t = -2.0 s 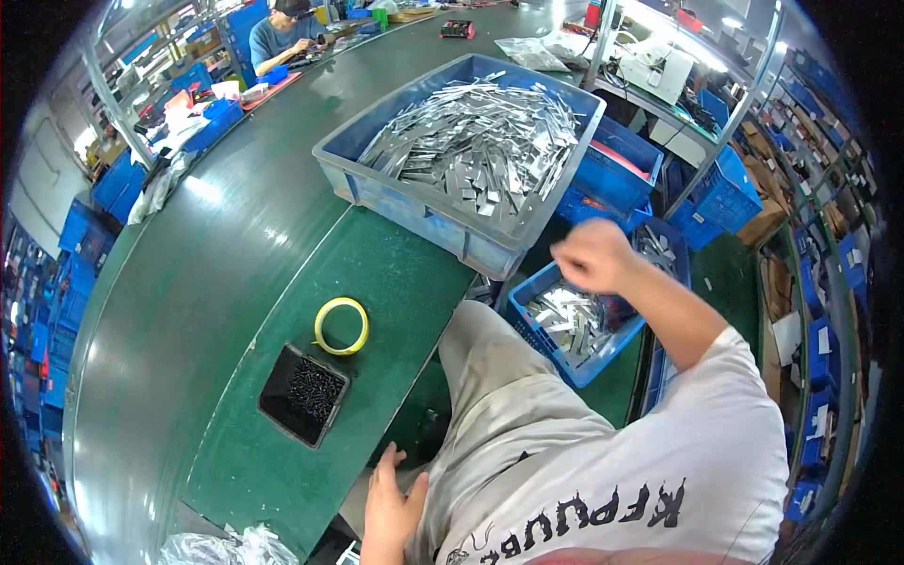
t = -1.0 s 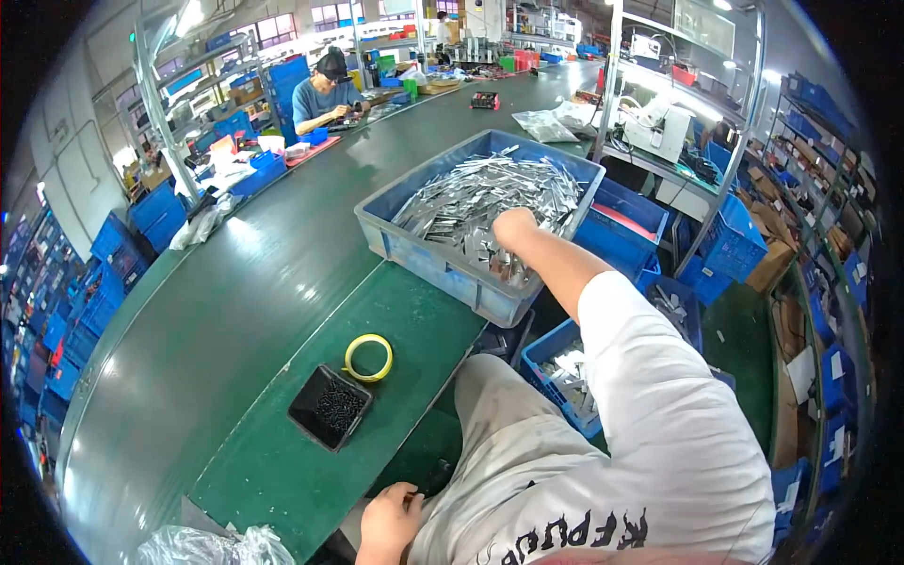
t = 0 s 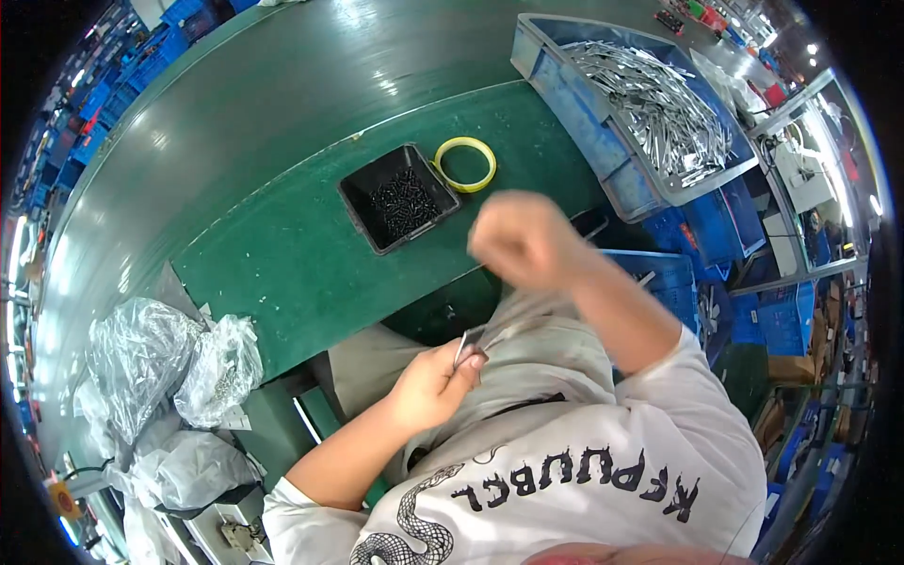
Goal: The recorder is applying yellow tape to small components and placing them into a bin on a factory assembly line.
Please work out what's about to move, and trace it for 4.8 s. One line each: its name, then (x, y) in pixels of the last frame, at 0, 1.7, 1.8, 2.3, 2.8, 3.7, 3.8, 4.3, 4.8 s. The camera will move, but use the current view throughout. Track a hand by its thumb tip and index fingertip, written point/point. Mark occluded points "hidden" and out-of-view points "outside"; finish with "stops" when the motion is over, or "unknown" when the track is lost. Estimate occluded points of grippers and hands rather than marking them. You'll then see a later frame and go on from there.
yellow tape roll: (465, 164) (480, 314) (479, 314) (477, 318) (474, 315) (479, 307) (479, 308) (475, 310) (475, 300)
flat metal strip: (465, 347) (437, 362) (437, 363) (437, 370) (433, 380) (424, 341) (425, 340) (421, 336) (418, 347)
left hand: (476, 362)/(479, 365) (432, 326)/(452, 339) (431, 325)/(452, 340) (428, 323)/(447, 358) (433, 341)/(442, 369) (435, 328)/(431, 329) (436, 329)/(430, 329) (439, 335)/(416, 311) (415, 316)/(411, 309)
right hand: (476, 247)/(480, 241) (503, 334)/(514, 322) (503, 334)/(514, 322) (500, 338)/(511, 324) (487, 341)/(501, 326) (479, 336)/(492, 327) (479, 337)/(492, 327) (476, 338)/(487, 328) (483, 331)/(483, 316)

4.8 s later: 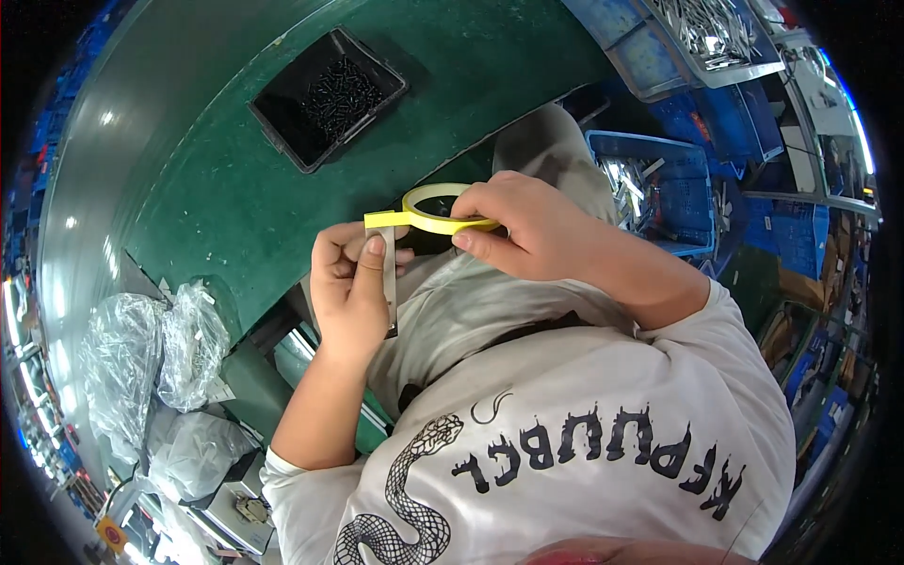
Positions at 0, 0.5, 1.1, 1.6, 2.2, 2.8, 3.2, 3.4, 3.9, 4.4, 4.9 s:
yellow tape roll: (448, 209) (449, 214) (447, 167) (408, 68) (408, 42) (407, 46) (407, 23) (435, 32) stops
flat metal strip: (386, 275) (392, 284) (406, 262) (392, 170) (334, 115) (329, 105) (312, 185) (337, 239) (567, 237) hidden hidden
left hand: (376, 238)/(371, 229) (385, 238)/(381, 224) (409, 161)/(407, 172) (365, 75)/(369, 86) (335, 57)/(340, 66) (332, 54)/(347, 66) (308, 73)/(311, 94) (306, 128)/(303, 149) (523, 277)/(528, 169) (425, 279)/(423, 252) (426, 280)/(426, 261)
right hand: (464, 246)/(463, 226) (466, 247)/(459, 226) (482, 166)/(443, 167) (418, 69)/(397, 69) (362, 41)/(355, 43) (362, 42)/(364, 52) (408, 36)/(390, 15) (456, 103)/(444, 58) (575, 273)/(569, 262) (720, 68)/(720, 64) (698, 39)/(699, 37)

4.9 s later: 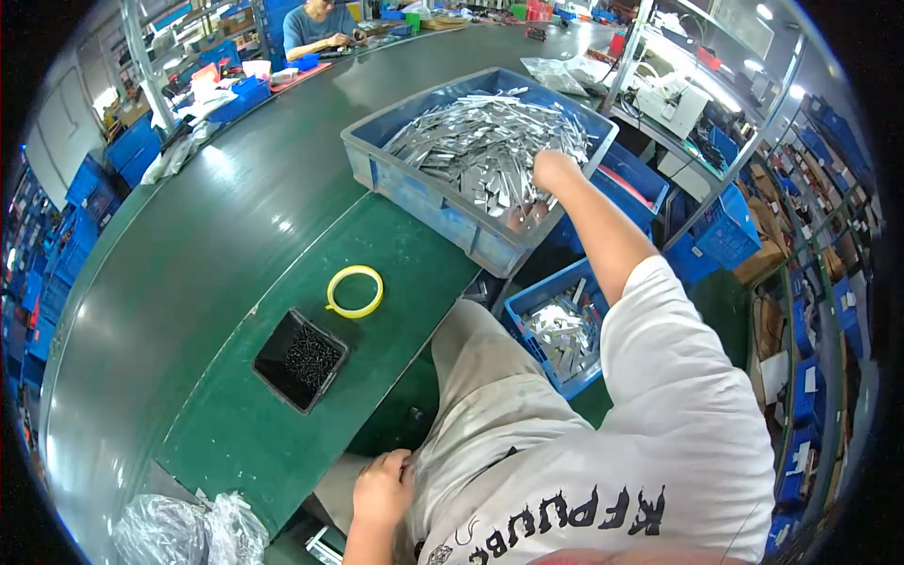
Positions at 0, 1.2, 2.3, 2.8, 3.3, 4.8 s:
yellow tape roll: (355, 291) (355, 291) (400, 435) (398, 437) (401, 440) (400, 432)
flat metal strip: hidden (427, 472) (391, 481) (389, 481) (393, 484) (382, 472)
left hand: (410, 469)/(406, 456) (441, 479)/(427, 465) (386, 465)/(391, 452) (381, 460)/(393, 453) (378, 460)/(400, 470) (402, 467)/(367, 453)
right hand: (541, 178)/(542, 175) (422, 458)/(418, 451) (418, 450)/(420, 437) (414, 454)/(418, 439) (416, 456)/(419, 442) (424, 452)/(404, 438)

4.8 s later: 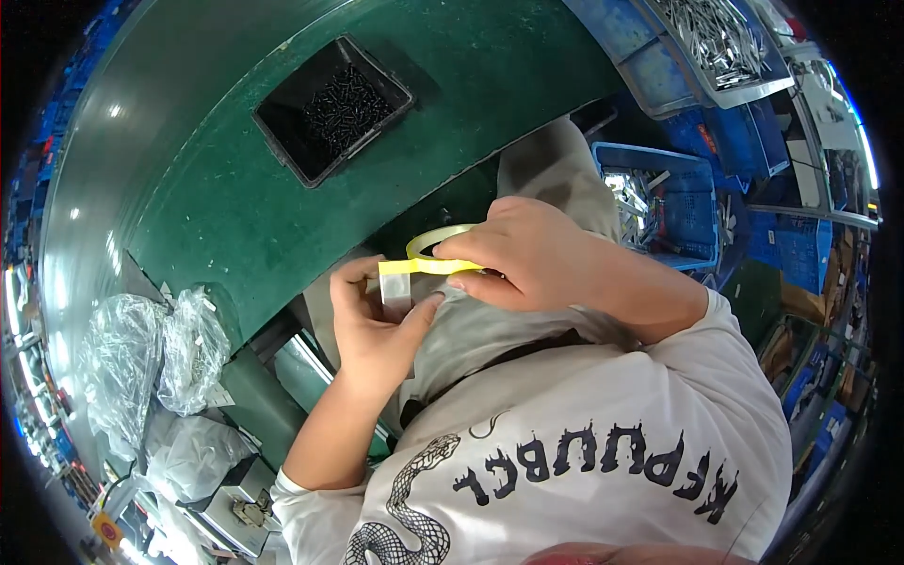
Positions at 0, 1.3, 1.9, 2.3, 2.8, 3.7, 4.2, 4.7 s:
yellow tape roll: (444, 249) (448, 231) (449, 229) (460, 214) (504, 156) (428, 51) stops
flat metal strip: (395, 295) (394, 281) (402, 290) (416, 290) (429, 248) (338, 132) (331, 124) (339, 119)
left hand: (425, 295)/(384, 263) (388, 272)/(392, 255) (390, 279)/(401, 265) (400, 259)/(415, 255) (410, 147)/(426, 174) (345, 65)/(354, 77) stops
right hand: (465, 288)/(446, 259) (457, 269)/(437, 240) (456, 266)/(436, 239) (467, 263)/(438, 239) (481, 142)/(461, 140) (376, 45)/(366, 56) stops

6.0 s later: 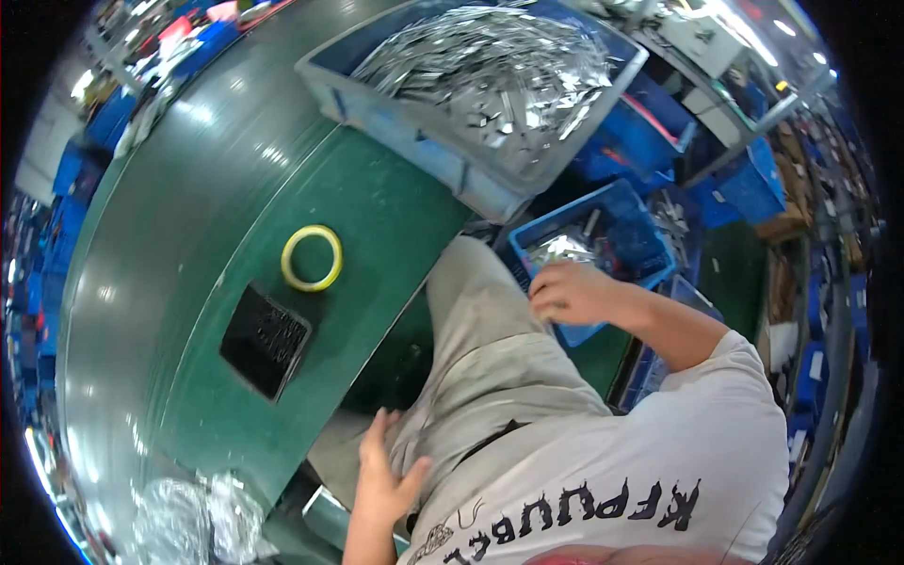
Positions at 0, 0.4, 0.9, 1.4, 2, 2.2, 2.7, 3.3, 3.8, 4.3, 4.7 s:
yellow tape roll: (311, 258) (311, 258) (311, 258) (311, 258) (311, 258) (311, 258) (314, 257) (392, 378) (378, 410) (379, 421) (375, 414)
flat metal strip: hidden hidden hidden hidden (527, 65) (445, 231) (374, 443) (377, 454) (377, 451) (373, 457) (380, 474)
left hand: (427, 458)/(382, 412) (398, 436)/(385, 423) (384, 434)/(374, 432) (387, 433)/(378, 430) (374, 437)/(359, 428) (383, 450)/(343, 429) (371, 419)/(375, 413) (357, 430)/(364, 425) (361, 430)/(373, 424) (360, 425)/(380, 435) (364, 445)/(379, 450)
right hand: (546, 318)/(539, 311) (599, 175)/(598, 166) (541, 125)/(542, 117) (537, 106)/(538, 103) (552, 48)/(560, 46) (533, 191)/(536, 196) (339, 277)/(331, 260) (419, 364)/(420, 358) (410, 411)/(413, 397) (415, 425)/(409, 411) (406, 425)/(402, 410)

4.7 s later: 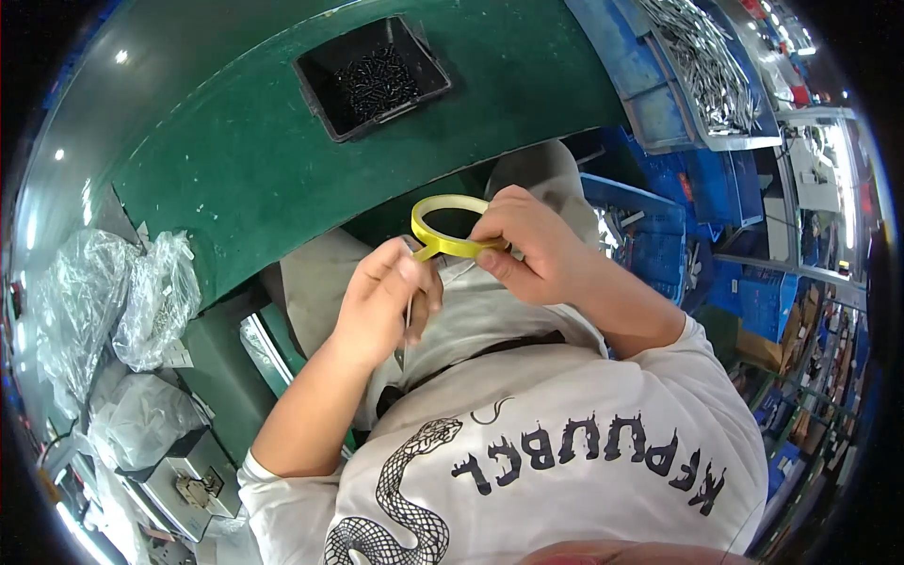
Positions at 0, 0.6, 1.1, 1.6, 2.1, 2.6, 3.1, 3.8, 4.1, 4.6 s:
yellow tape roll: (456, 226) (456, 214) (455, 214) (453, 219) (454, 215) (455, 215) (454, 237) (456, 52) (440, 53) (426, 47)
flat metal strip: (410, 307) (389, 255) (395, 267) (386, 251) (389, 258) (391, 274) (435, 296) (389, 101) (379, 93) (396, 152)
left hand: (416, 258)/(420, 277) (397, 244)/(386, 216) (396, 248)/(385, 214) (404, 252)/(377, 215) (385, 235)/(397, 228) (384, 240)/(403, 239) (428, 227)/(439, 248) (396, 40)/(395, 54) (385, 45)/(387, 55) (360, 60)/(369, 69)
right hand: (477, 260)/(479, 241) (466, 257)/(465, 234) (464, 255)/(462, 226) (460, 259)/(458, 227) (465, 246)/(452, 211) (463, 248)/(447, 212) (496, 250)/(473, 236) (431, 37)/(413, 41) (417, 39)/(405, 47) (461, 62)/(447, 51)

